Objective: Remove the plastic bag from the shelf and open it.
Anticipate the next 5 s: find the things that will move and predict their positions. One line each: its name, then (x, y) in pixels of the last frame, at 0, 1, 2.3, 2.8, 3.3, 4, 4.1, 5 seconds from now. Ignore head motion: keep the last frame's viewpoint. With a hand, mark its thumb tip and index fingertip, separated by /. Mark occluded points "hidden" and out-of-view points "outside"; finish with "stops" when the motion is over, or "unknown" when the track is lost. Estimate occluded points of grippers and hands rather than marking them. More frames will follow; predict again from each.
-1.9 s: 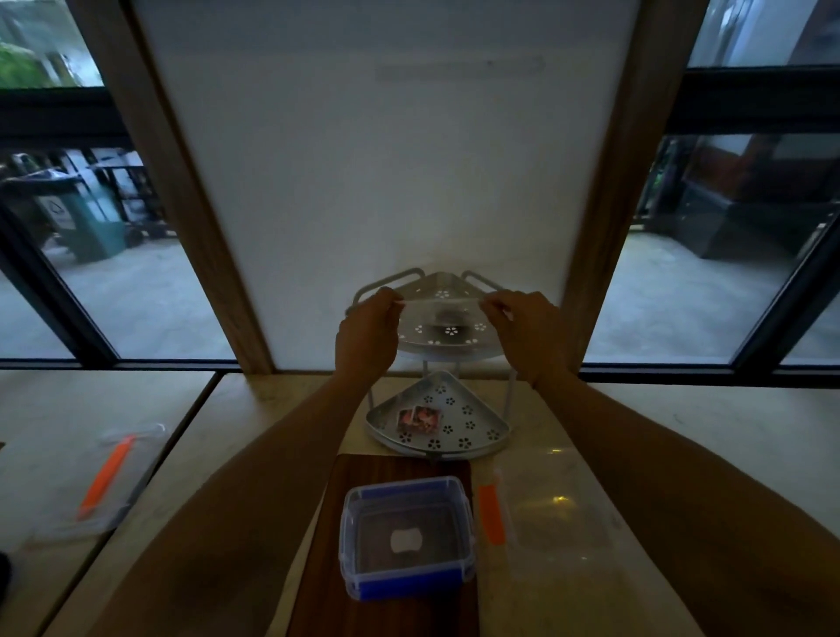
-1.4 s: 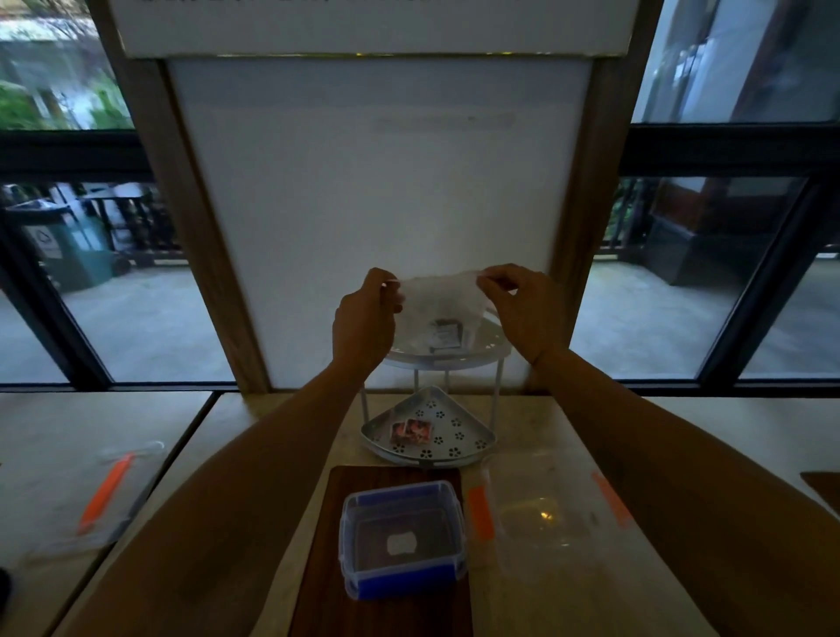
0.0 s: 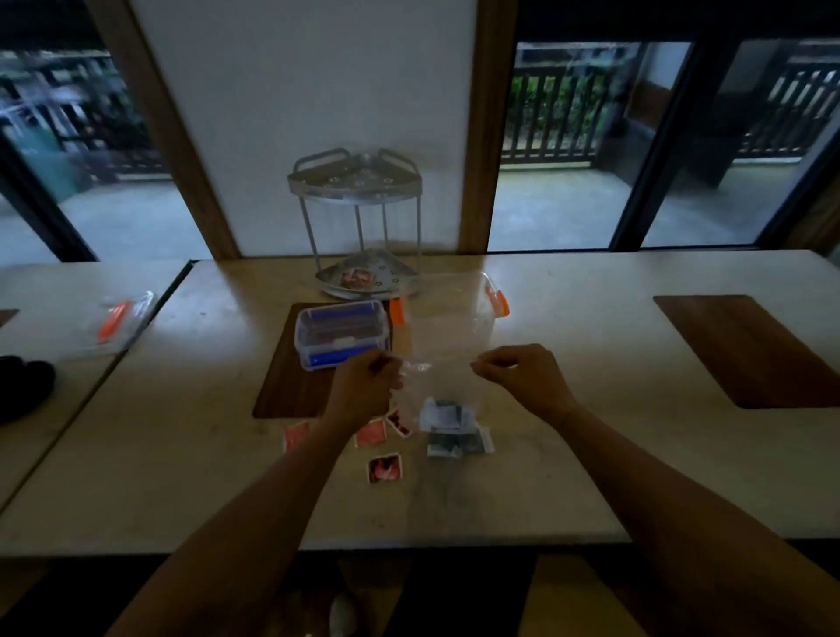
large clear plastic bag: (437, 397) (444, 475) (419, 501) (423, 494) (424, 484) (421, 451) (416, 443) (292, 383)
bunch of green and white sachets: (446, 416) (450, 489) (420, 521) (424, 513) (423, 504) (413, 469) (407, 462) (304, 406)
left hand: (395, 366)/(400, 372) (436, 429)/(427, 452) (423, 467)/(428, 474) (424, 455)/(421, 466) (425, 437)/(417, 449) (398, 407)/(390, 424) (396, 398)/(391, 417) (298, 408)/(306, 422)
right hand: (476, 369)/(477, 364) (468, 464)/(470, 470) (426, 450)/(430, 474) (436, 451)/(438, 470) (440, 443)/(450, 461) (465, 417)/(480, 423) (452, 399)/(463, 397) (311, 337)/(313, 338)

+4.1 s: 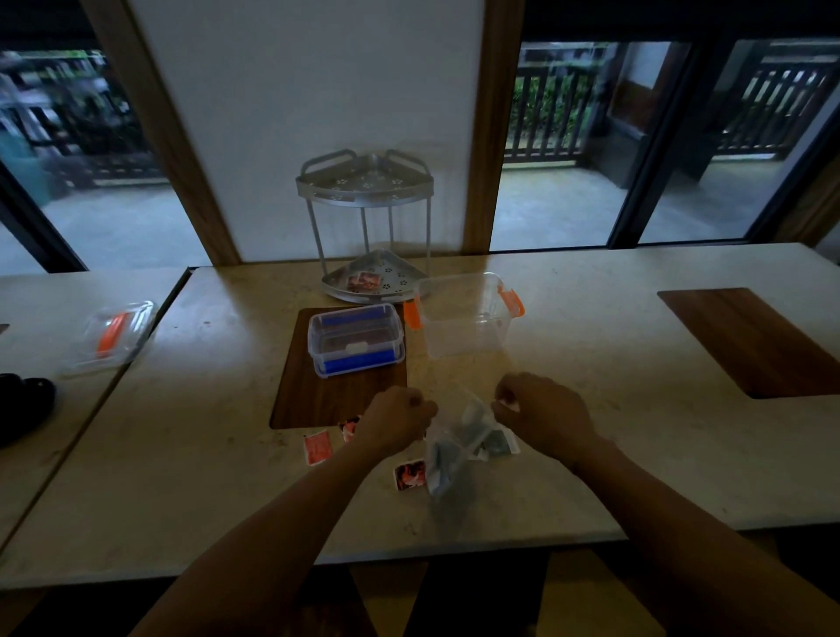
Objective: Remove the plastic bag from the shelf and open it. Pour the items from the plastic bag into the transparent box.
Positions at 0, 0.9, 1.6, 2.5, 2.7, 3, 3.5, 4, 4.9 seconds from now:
large clear plastic bag: (457, 447) (337, 391) (389, 326) (440, 289) (437, 292) (437, 297) (439, 300) (443, 289) (467, 283)
bunch of green and white sachets: (446, 466) (364, 413) (390, 361) (412, 322) (414, 323) (430, 325) (446, 327) (447, 337) (454, 334)
left hand: (431, 401)/(427, 421) (328, 416)/(334, 430) (369, 363)/(370, 360) (397, 303)/(398, 303) (394, 300)/(395, 303) (396, 291)/(400, 291) (402, 283)/(405, 283) (416, 253)/(416, 258) (429, 283)/(427, 284)
right hand: (490, 400)/(500, 398) (347, 343)/(348, 344) (414, 279)/(416, 281) (476, 269)/(476, 270) (476, 277)/(475, 280) (482, 290)/(477, 295) (480, 301)/(474, 306) (476, 299)/(473, 304) (515, 269)/(515, 274)

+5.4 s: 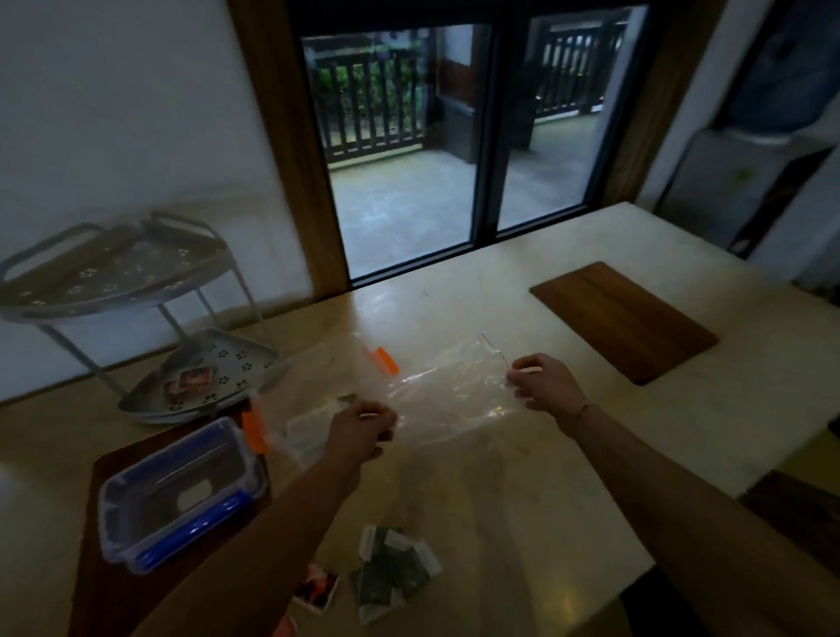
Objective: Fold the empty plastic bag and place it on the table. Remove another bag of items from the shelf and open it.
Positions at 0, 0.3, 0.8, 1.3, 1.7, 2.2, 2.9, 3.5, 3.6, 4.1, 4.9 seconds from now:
large clear plastic bag: (450, 391) (523, 423) (634, 411) (717, 454) (691, 452) (645, 485) (632, 480) (618, 489) (618, 489) (618, 489) hidden
left hand: (397, 418)/(389, 414) (477, 464)/(469, 459) (567, 419)/(525, 367) (685, 403)/(682, 402) (652, 393)/(655, 399) (593, 437)/(597, 441) (577, 433)/(575, 420) (530, 429)/(504, 400) (500, 436)/(471, 406) (321, 535)/(284, 488) outside/(99, 602)
right hand: (509, 374)/(513, 370) (584, 416)/(593, 404) (663, 406)/(666, 387) (699, 410)/(694, 381) (713, 478)/(707, 466) (701, 525)/(702, 527) (674, 505)/(689, 499) (594, 434)/(594, 399) (560, 430)/(557, 391) (396, 488)/(390, 426) (254, 558)/(254, 488)

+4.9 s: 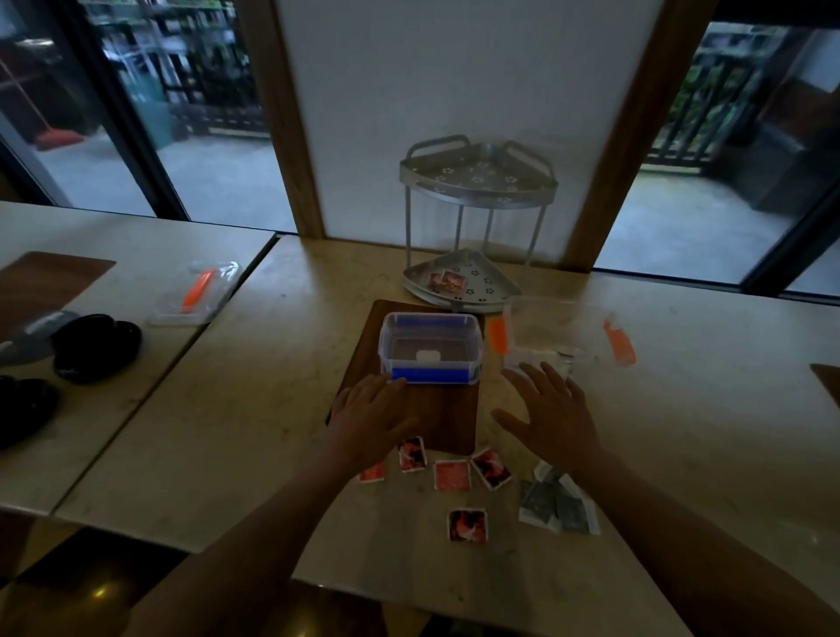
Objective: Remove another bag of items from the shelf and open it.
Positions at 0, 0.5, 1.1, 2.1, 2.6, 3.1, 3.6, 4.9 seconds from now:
small clear plastic bag: (448, 282) (448, 282) (448, 282) (448, 282) (448, 282) (446, 286) (447, 272) (473, 426)
bunch of red sachets: (448, 282) (448, 282) (448, 282) (448, 282) (448, 282) (447, 287) (444, 272) (470, 429)
left hand: (414, 414)/(400, 371) (434, 366)/(419, 331) (433, 316)/(422, 283) (428, 272)/(421, 259) (422, 273)/(422, 272) (424, 265)/(428, 271) (439, 245)/(439, 251) (457, 387)/(456, 378)
right hand: (495, 409)/(508, 366) (506, 364)/(515, 328) (498, 304)/(508, 280) (458, 277)/(467, 263) (452, 282)/(458, 269) (457, 288)/(462, 283) (458, 267)/(468, 275) (486, 408)/(487, 415)

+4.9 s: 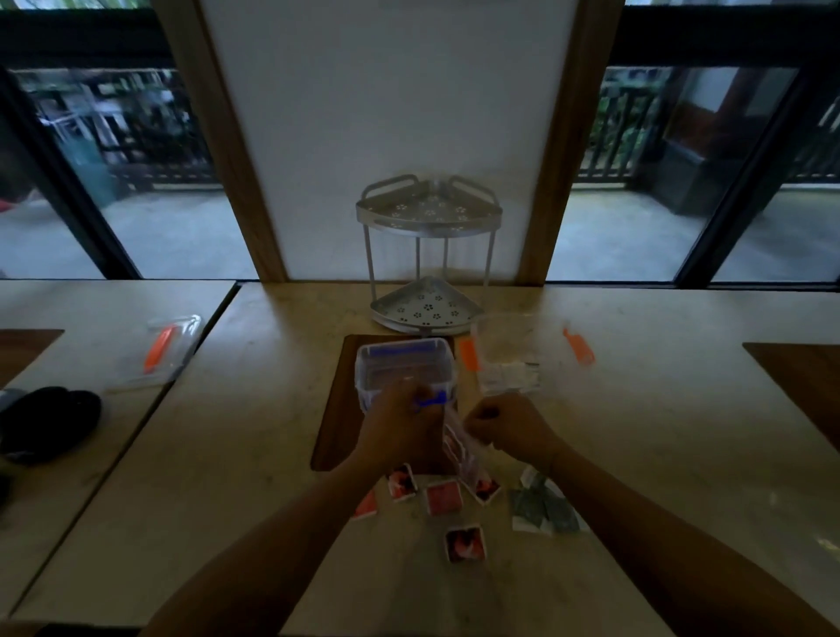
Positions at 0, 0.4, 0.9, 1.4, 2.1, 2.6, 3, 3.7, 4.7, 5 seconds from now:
small clear plastic bag: (458, 444) (472, 553) (459, 625) (455, 615) (453, 603) (452, 602) (455, 603) (451, 574) (405, 490) (379, 477)
bunch of red sachets: (455, 447) (469, 556) hidden hidden hidden hidden hidden (448, 572) (410, 502) (376, 490)
left hand: (438, 408)/(436, 399) (471, 531)/(474, 532) (462, 622)/(454, 591) (449, 591)/(449, 594) (446, 581)/(451, 584) (450, 587)/(450, 589) (450, 588)/(444, 601) (432, 547)/(411, 557) (397, 456)/(397, 476) (374, 439)/(375, 458)
right hand: (468, 423)/(469, 430) (481, 523)/(477, 527) (458, 600)/(456, 602) (450, 577)/(453, 585) (462, 574)/(461, 580) (460, 578)/(462, 590) (464, 583)/(467, 602) (474, 557)/(498, 571) (392, 463)/(395, 457) (369, 449)/(366, 443)

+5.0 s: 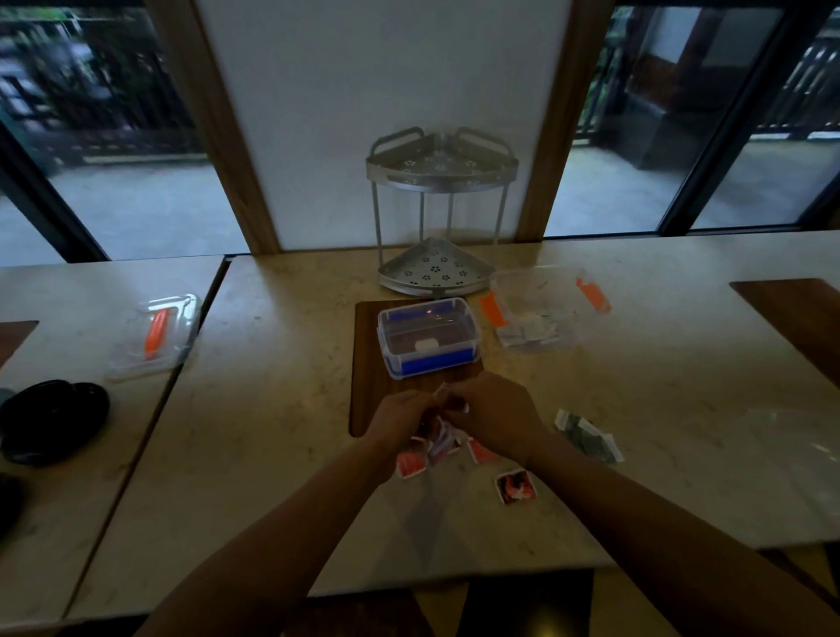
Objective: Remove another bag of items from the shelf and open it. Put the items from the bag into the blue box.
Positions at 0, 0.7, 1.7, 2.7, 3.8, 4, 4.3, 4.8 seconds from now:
small clear plastic bag: (444, 431) (425, 343) (416, 328) (414, 314) (402, 304) (402, 306) (417, 300) (516, 330)
bunch of red sachets: (442, 443) (422, 348) (405, 331) (418, 324) (409, 330) stops
left hand: (438, 394)/(443, 411) (415, 364)/(427, 371) (393, 322)/(393, 332) (396, 291)/(399, 299) (381, 289)/(385, 289) (375, 299)/(375, 299) (396, 316)/(395, 312) (498, 313)/(495, 296)
right hand: (436, 404)/(429, 399) (439, 316)/(438, 317) (444, 319)/(444, 327) (431, 326)/(432, 334) (420, 315)/(424, 322) (426, 299)/(429, 313) (452, 292)/(455, 297) (542, 309)/(540, 310)

